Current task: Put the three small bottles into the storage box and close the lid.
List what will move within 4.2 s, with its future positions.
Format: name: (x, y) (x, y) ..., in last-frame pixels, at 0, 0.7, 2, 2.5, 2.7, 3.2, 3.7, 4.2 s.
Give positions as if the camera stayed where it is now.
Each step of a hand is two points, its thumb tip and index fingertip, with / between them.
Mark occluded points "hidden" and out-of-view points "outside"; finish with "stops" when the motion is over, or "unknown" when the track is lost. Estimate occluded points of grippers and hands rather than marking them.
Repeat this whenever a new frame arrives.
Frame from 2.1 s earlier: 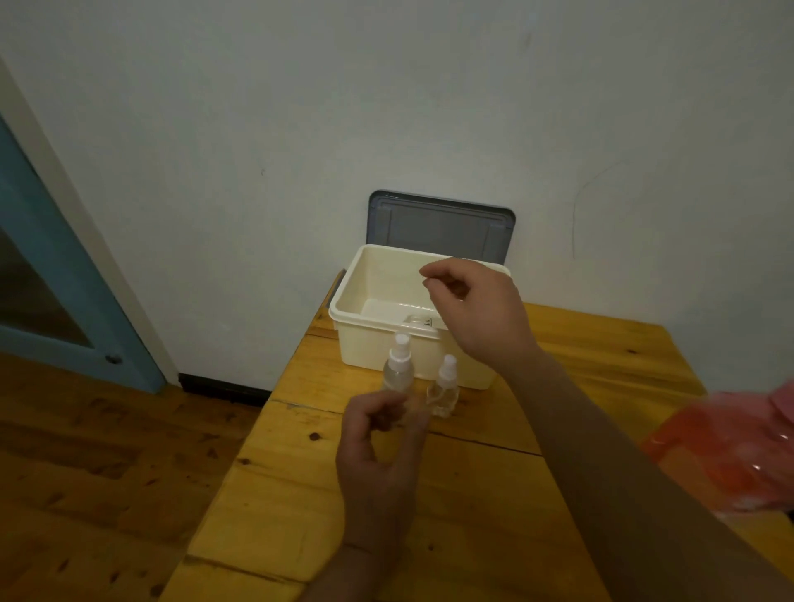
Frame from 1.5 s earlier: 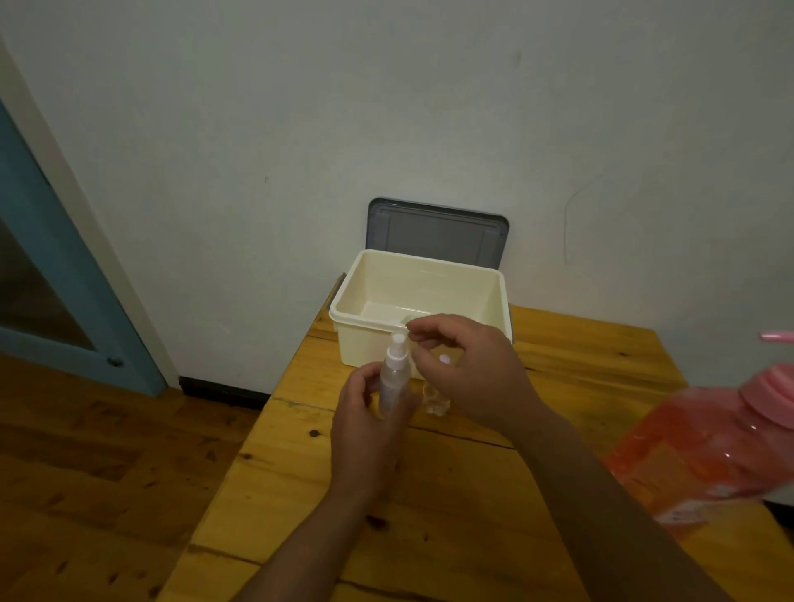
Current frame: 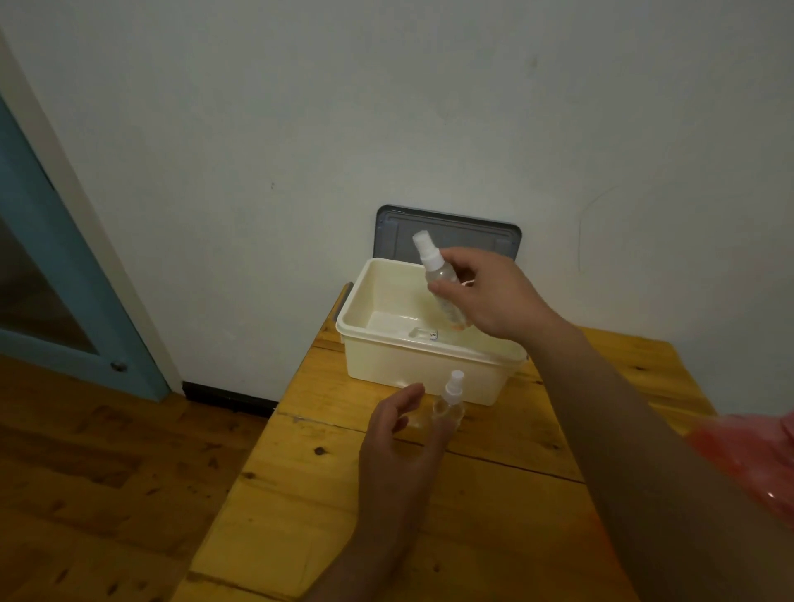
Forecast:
taller clear spray bottle: (440, 278) (418, 328) (418, 322) stops
small round clear spray bottle: (450, 402) (450, 402) (450, 402) (451, 402) (443, 389) (433, 340) (435, 328) (442, 294)
left hand: (452, 419)/(426, 381) (464, 416)/(436, 385) (458, 423)/(437, 387) (466, 406)/(447, 385) (459, 403)/(442, 376) (448, 366)/(415, 333) (446, 364)/(410, 332) (443, 401)/(439, 383)
right hand: (429, 279)/(425, 257) (412, 337)/(408, 319) (425, 321)/(425, 315) (438, 305)/(430, 312) (438, 298)/(432, 317) (423, 343)/(423, 319) (425, 341)/(429, 323) (432, 297)/(428, 280)

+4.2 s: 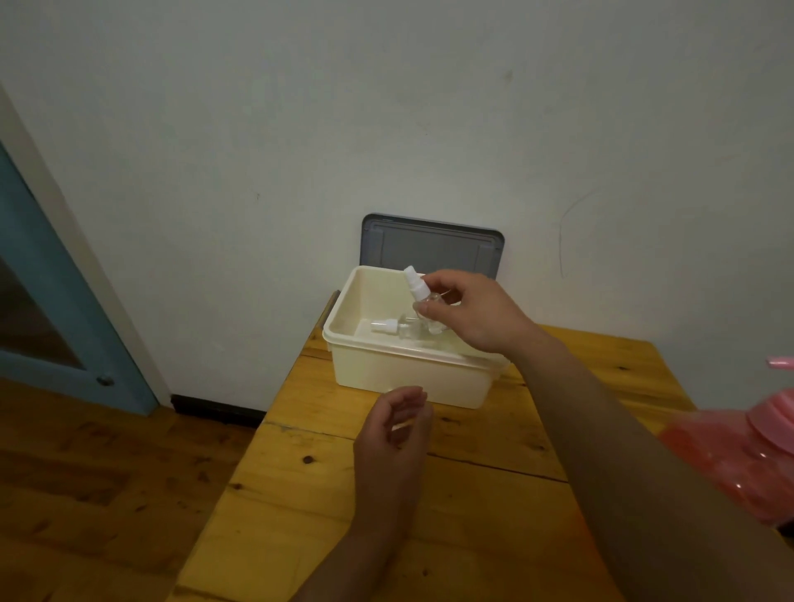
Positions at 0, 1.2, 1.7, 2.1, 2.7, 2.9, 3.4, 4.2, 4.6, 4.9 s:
small round clear spray bottle: (426, 300) (409, 330) (410, 342) (413, 341) stops
left hand: (429, 406)/(424, 388) (427, 408)/(431, 390) (427, 410)/(433, 391) (427, 409)/(433, 390) (428, 407)/(432, 391) (426, 406)/(432, 389) (420, 384)/(422, 367) (403, 255)/(403, 241) (392, 237)/(389, 229) (391, 227)/(381, 223)
right hand: (415, 303)/(412, 287) (402, 333)/(399, 322) (408, 342)/(405, 336) (410, 345)/(405, 337) (408, 322)/(409, 319) (415, 301)/(414, 298) (437, 285)/(433, 278) (471, 264)/(472, 251) (478, 256)/(481, 243) (489, 253)/(500, 236)

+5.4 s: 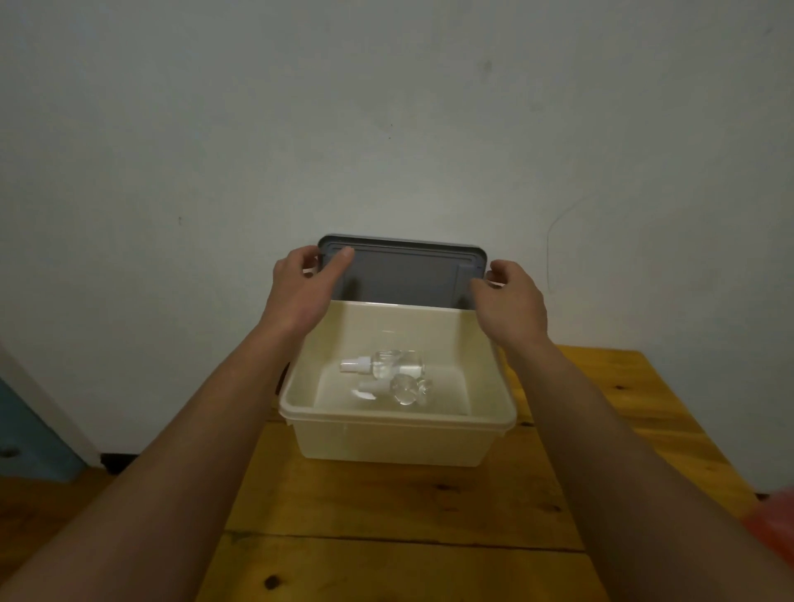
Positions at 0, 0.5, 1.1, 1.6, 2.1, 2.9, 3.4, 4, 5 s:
gray storage box lid: (402, 282) (402, 281) (406, 269) (403, 272) (402, 296) (400, 347) (401, 359) stops
left hand: (345, 246)/(320, 243) (342, 248)/(322, 252) (336, 236)/(317, 230) (318, 252)/(295, 238) (267, 287)/(280, 283) (267, 352)/(281, 330) (281, 372)/(282, 344) (282, 379)/(283, 351) (293, 356)/(289, 331)
right hand: (477, 276)/(491, 260) (469, 286)/(469, 282) (483, 266)/(494, 251) (490, 279)/(505, 252) (502, 336)/(511, 281) (518, 384)/(506, 342) (523, 406)/(510, 360) (525, 409)/(514, 371) (506, 377)/(506, 357)

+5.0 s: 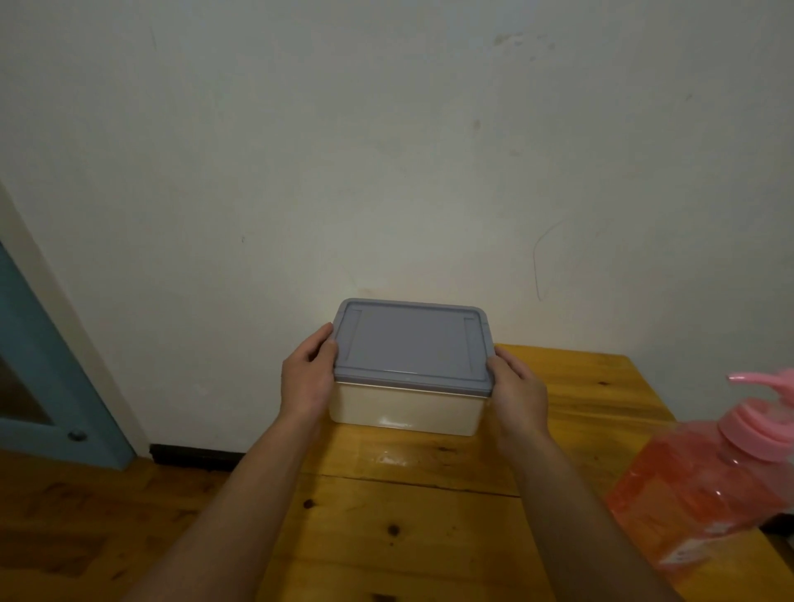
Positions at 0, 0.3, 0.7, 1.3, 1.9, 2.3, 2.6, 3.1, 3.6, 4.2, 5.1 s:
left hand: (329, 336)/(325, 320) (329, 339)/(329, 317) (333, 330)/(333, 315) (334, 331)/(340, 336) (333, 329)/(316, 317) (339, 334)/(321, 319) (339, 336)/(322, 317) (339, 337)/(325, 317) (350, 319)/(334, 315) (328, 310)/(348, 316) (462, 340)/(450, 305)
right hand: (493, 358)/(495, 345) (490, 354)/(482, 353) (485, 348)/(480, 351) (482, 347)/(476, 356) (487, 346)/(491, 341) (485, 346)/(494, 332) (484, 348)/(499, 331) (477, 340)/(491, 329) (466, 335)/(487, 328) (467, 337)/(494, 328) (488, 365)/(510, 334)

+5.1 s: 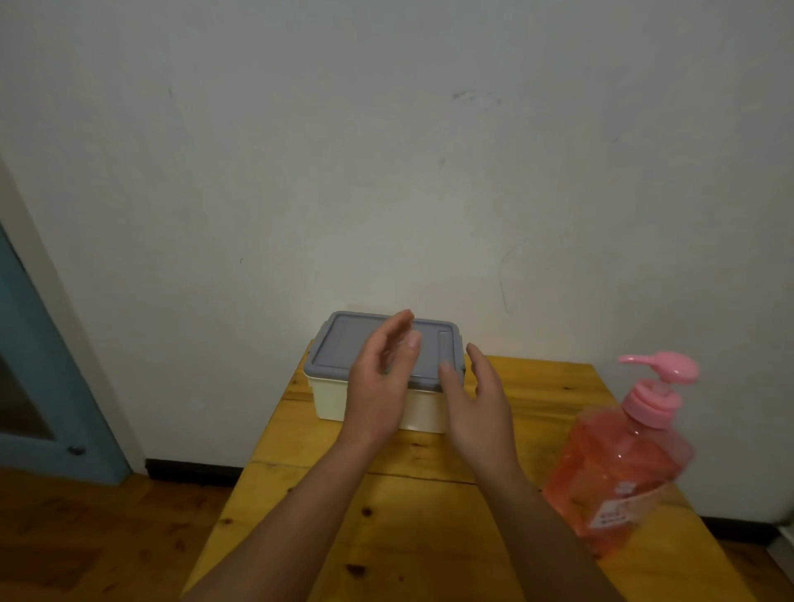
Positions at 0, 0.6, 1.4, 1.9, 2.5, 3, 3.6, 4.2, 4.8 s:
large pink pump bottle: (617, 469) (617, 469) (614, 458) (612, 452) (561, 417) (559, 413) (551, 405) (551, 400) (548, 399)
left hand: (417, 337)/(412, 311) (475, 394)/(483, 367) unknown
right hand: (444, 361)/(466, 337) (478, 364)/(491, 331) (501, 379)/(512, 342) (513, 389)/(520, 354) (548, 413)/(552, 392) (538, 427)/(600, 385) (543, 418)/(583, 368) (541, 429)/(581, 387) (500, 430)/(561, 400)

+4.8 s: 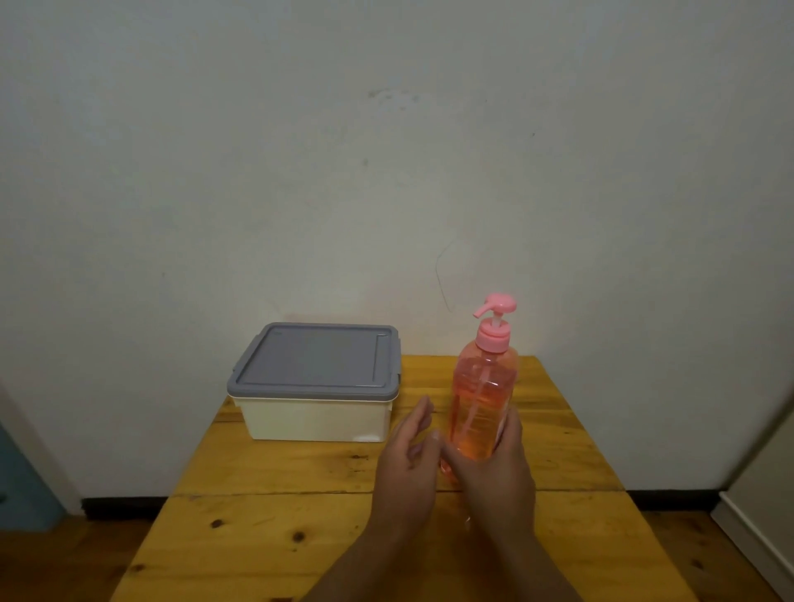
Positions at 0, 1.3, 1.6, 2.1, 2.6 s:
large pink pump bottle: (481, 397) (462, 343) (460, 341) stops
right hand: (431, 435)/(493, 397) (433, 379)/(462, 348) (431, 377)/(460, 346) stops

